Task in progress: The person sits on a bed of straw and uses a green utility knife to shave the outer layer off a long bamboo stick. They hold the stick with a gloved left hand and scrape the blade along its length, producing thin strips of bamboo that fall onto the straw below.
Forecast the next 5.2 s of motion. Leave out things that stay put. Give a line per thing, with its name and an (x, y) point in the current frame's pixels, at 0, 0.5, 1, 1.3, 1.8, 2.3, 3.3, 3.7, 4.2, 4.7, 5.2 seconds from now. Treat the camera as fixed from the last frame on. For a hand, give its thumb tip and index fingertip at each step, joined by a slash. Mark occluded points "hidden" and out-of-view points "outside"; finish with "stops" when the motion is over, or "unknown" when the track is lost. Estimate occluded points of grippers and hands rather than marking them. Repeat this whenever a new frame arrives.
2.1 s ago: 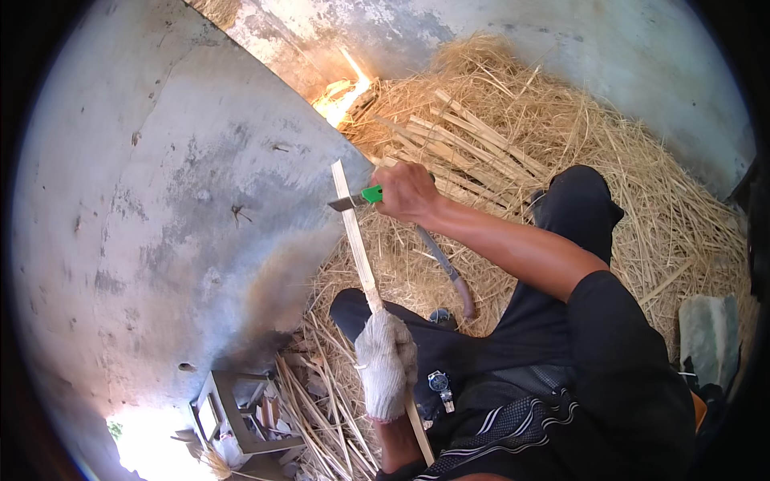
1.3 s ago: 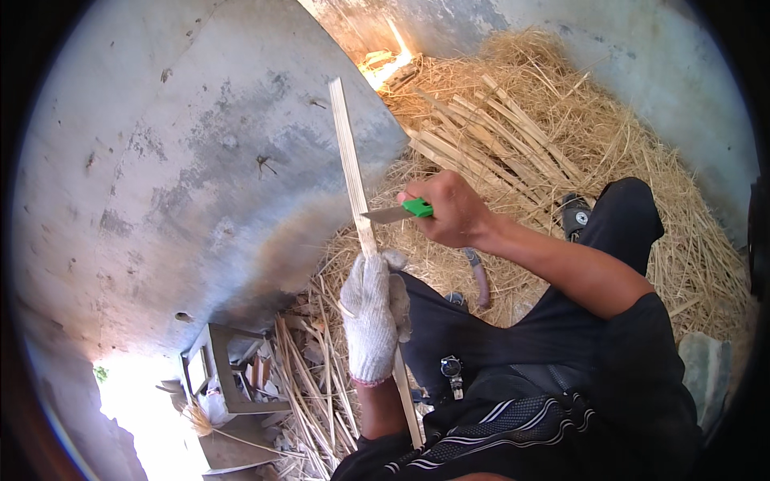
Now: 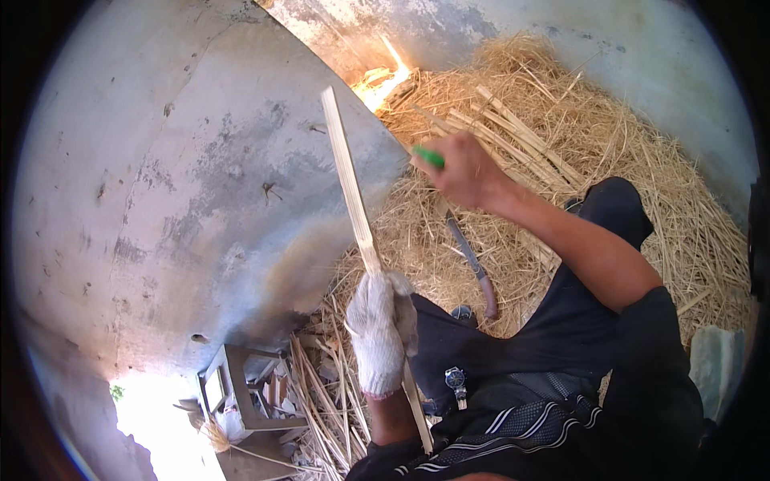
green utility knife: (428, 156) (410, 218) (392, 205) (402, 140) (394, 152) (428, 113) (374, 196) (430, 58) (403, 216) (387, 202) (419, 135)
long bamboo stick: (374, 272) (392, 263) (383, 270) (400, 262) (392, 267) (405, 287) (378, 292) (436, 297) (380, 270) (385, 284) (389, 284)
left hand: (377, 279)/(403, 289) (394, 264)/(418, 276) (383, 262)/(406, 279) (401, 258)/(423, 277) (398, 259)/(417, 281) (407, 291)/(426, 308) (378, 286)/(392, 304) (452, 307)/(457, 325) (383, 266)/(406, 281) (386, 267)/(402, 285) (395, 284)/(414, 303)
right hand: (423, 164)/(438, 179) (402, 198)/(424, 209) (387, 189)/(400, 197) (403, 141)/(410, 152) (392, 152)/(402, 163) (422, 119)/(431, 136) (384, 187)/(396, 194) (433, 71)/(439, 89) (397, 205)/(405, 212) (383, 188)/(397, 198) (408, 137)/(425, 157)

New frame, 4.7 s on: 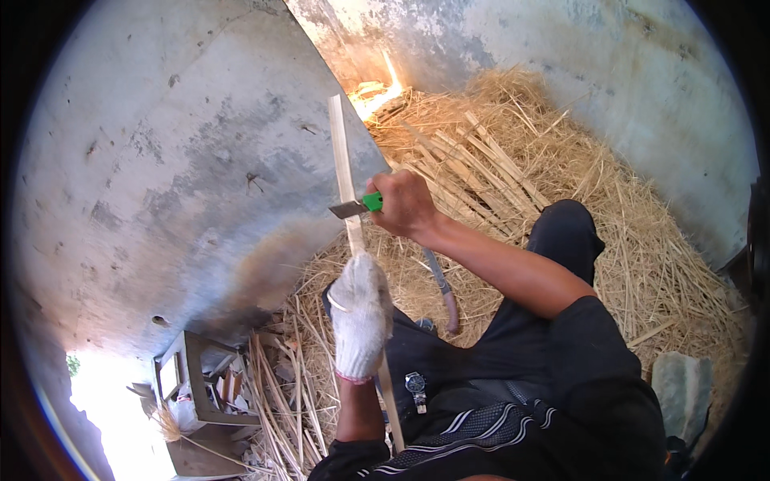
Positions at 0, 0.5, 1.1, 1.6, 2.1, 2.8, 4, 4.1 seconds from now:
green utility knife: (372, 202) (411, 145) (389, 175) (423, 89) (423, 110) (399, 204) (441, 86) (455, 81)
long bamboo stick: (362, 274) (367, 274) (375, 282) (433, 301) (391, 250) (359, 240) (448, 264) (451, 284)
left hand: (366, 258)/(378, 278) (372, 274)/(387, 295) (382, 283)/(391, 304) (438, 311)/(439, 336) (395, 254)/(412, 275) (352, 228)/(377, 232) (423, 267)/(434, 281) (436, 277)/(446, 290)
right hand: (370, 188)/(381, 199) (400, 145)/(413, 166) (390, 171)/(398, 183) (427, 102)/(431, 110) (402, 110)/(412, 137) (380, 195)/(404, 208) (435, 99)/(443, 117) (451, 90)/(460, 109)

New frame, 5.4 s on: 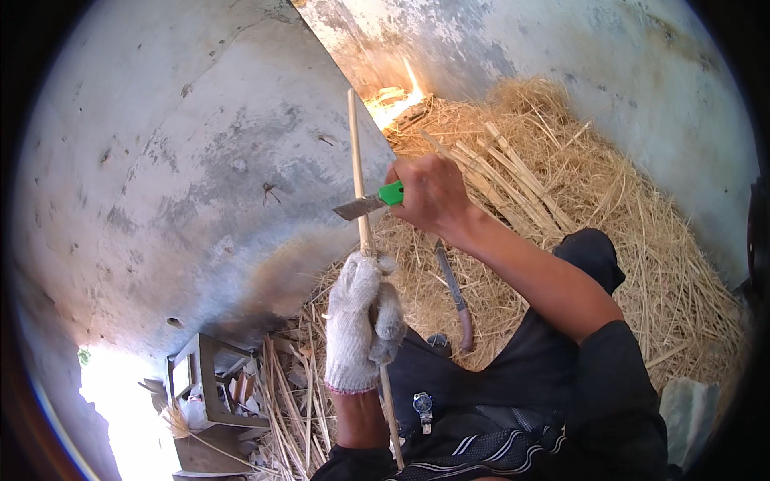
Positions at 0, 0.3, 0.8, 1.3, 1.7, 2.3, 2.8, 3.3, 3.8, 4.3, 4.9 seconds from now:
green utility knife: (391, 194) (396, 157) (451, 119) (389, 228) (384, 211) (449, 109) (376, 239) (393, 161) (376, 204) (373, 236) (445, 114)
long bamboo stick: (371, 279) (379, 285) (370, 293) (367, 274) (374, 270) (389, 280) (351, 270) (382, 303) (350, 301) (357, 302) (463, 330)
left hand: (362, 258)/(386, 260) (376, 261)/(395, 266) (379, 287)/(390, 288) (373, 256)/(383, 258) (362, 243)/(384, 242) (380, 275)/(411, 278) (329, 260)/(359, 273) (364, 276)/(390, 295) (330, 286)/(352, 308) (354, 282)/(375, 302) (446, 327)/(449, 340)
right hand: (392, 183)/(396, 184) (402, 158)/(410, 167) (449, 130)/(449, 144) (382, 213)/(398, 230) (380, 192)/(392, 205) (442, 114)/(447, 137) (367, 234)/(382, 237) (396, 164)/(411, 179) (375, 206)/(390, 220) (377, 224)/(385, 226) (434, 126)/(438, 143)

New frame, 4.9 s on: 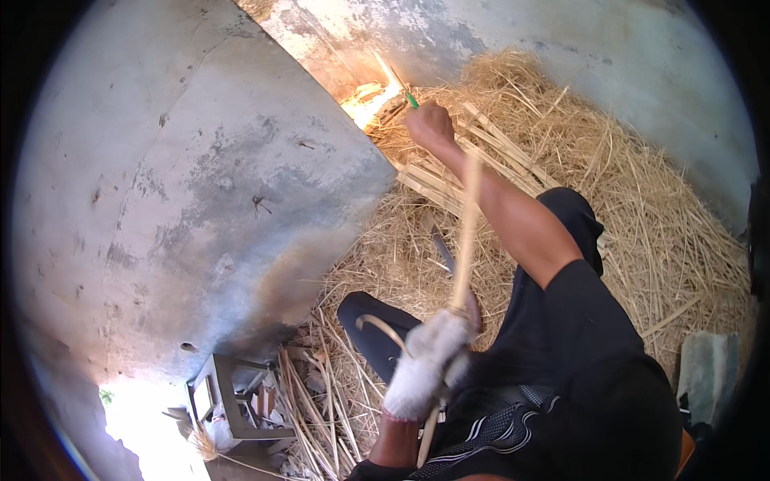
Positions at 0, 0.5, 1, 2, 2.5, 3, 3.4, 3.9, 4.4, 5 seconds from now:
green utility knife: (411, 101) (384, 124) (380, 131) (400, 177) (399, 213) (379, 238) (392, 169) (399, 156) (409, 136) (395, 196)
long bamboo stick: (456, 313) (362, 295) (351, 290) (228, 284) (278, 219) (372, 172) (354, 174) (357, 186) (381, 180) (360, 183)
left hand: (438, 312)/(444, 324) (372, 296)/(381, 300) (365, 293)/(363, 287) (236, 272)/(244, 255) (296, 224)/(300, 207) (393, 213)/(388, 209) (368, 192)/(360, 192) (360, 199)/(376, 191) (388, 223)/(406, 208) (361, 217)/(399, 234)
right hand: (403, 115)/(409, 130) (353, 131)/(354, 163) (355, 152)/(365, 165) (383, 200)/(381, 218) (364, 246)/(365, 234) (366, 233)/(371, 222) (376, 171)/(384, 161) (364, 178)/(370, 171) (379, 151)/(366, 169) (371, 171)/(396, 190)

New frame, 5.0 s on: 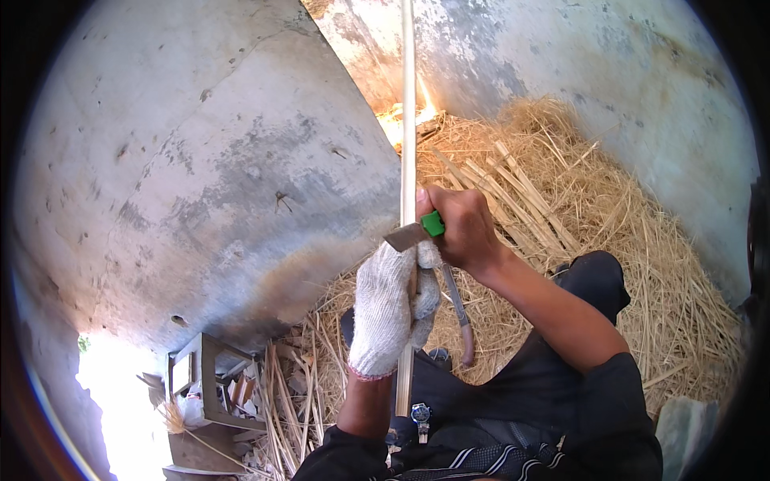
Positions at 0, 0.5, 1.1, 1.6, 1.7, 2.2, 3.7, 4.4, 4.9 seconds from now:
green utility knife: (432, 225) (416, 230) (457, 156) (413, 223) (408, 224) (420, 189) (400, 219) (429, 171) (404, 213)
long bamboo stick: (408, 207) (390, 212) (440, 219) (393, 213) (388, 216) (404, 223) (378, 228) (416, 234) (387, 223)
left hand: (402, 239)/(432, 261) (382, 241)/(417, 257) (429, 262)/(461, 288) (388, 246)/(417, 267) (385, 252)/(414, 273) (395, 259)/(423, 281) (383, 259)/(409, 279) (409, 267)/(435, 294) (386, 255)/(413, 283)
right hand: (416, 197)/(434, 219) (403, 206)/(415, 223) (441, 150)/(447, 183) (401, 195)/(416, 217) (399, 198)/(413, 218) (412, 184)/(415, 201) (388, 200)/(402, 220) (407, 171)/(417, 196) (396, 197)/(405, 214)

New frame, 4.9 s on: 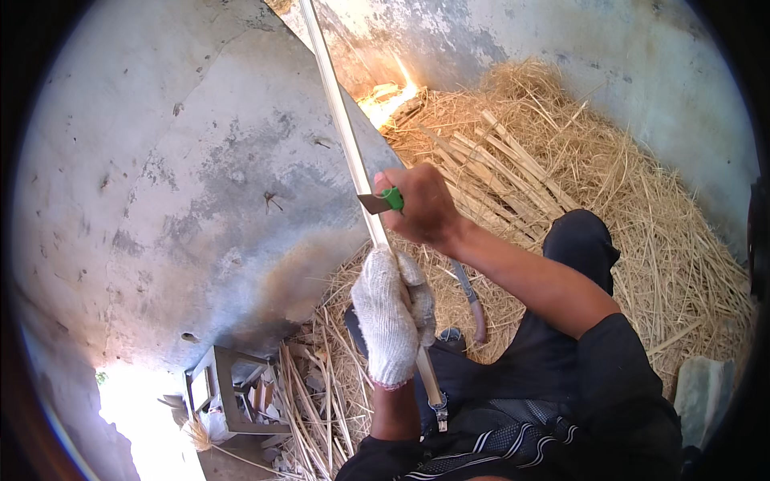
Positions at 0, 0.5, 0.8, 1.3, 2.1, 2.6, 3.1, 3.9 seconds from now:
green utility knife: (391, 200) (398, 203) (393, 202) (410, 147) (388, 175) (456, 92) (410, 160) (412, 253)
long bamboo stick: (372, 214) (370, 197) (372, 197) (400, 206) (376, 223) (398, 234) (377, 229) (378, 235)
left hand: (375, 249)/(409, 275) (380, 238)/(412, 260) (383, 244)/(411, 271) (396, 274)/(426, 302) (377, 290)/(402, 322) (395, 334)/(413, 366) (385, 299)/(412, 301) (371, 280)/(404, 292)
right hand: (380, 184)/(392, 200) (382, 188)/(393, 204) (382, 178)/(393, 197) (394, 147)/(408, 172) (386, 175)/(392, 185) (444, 102)/(446, 119) (376, 170)/(379, 181) (397, 247)/(412, 249)

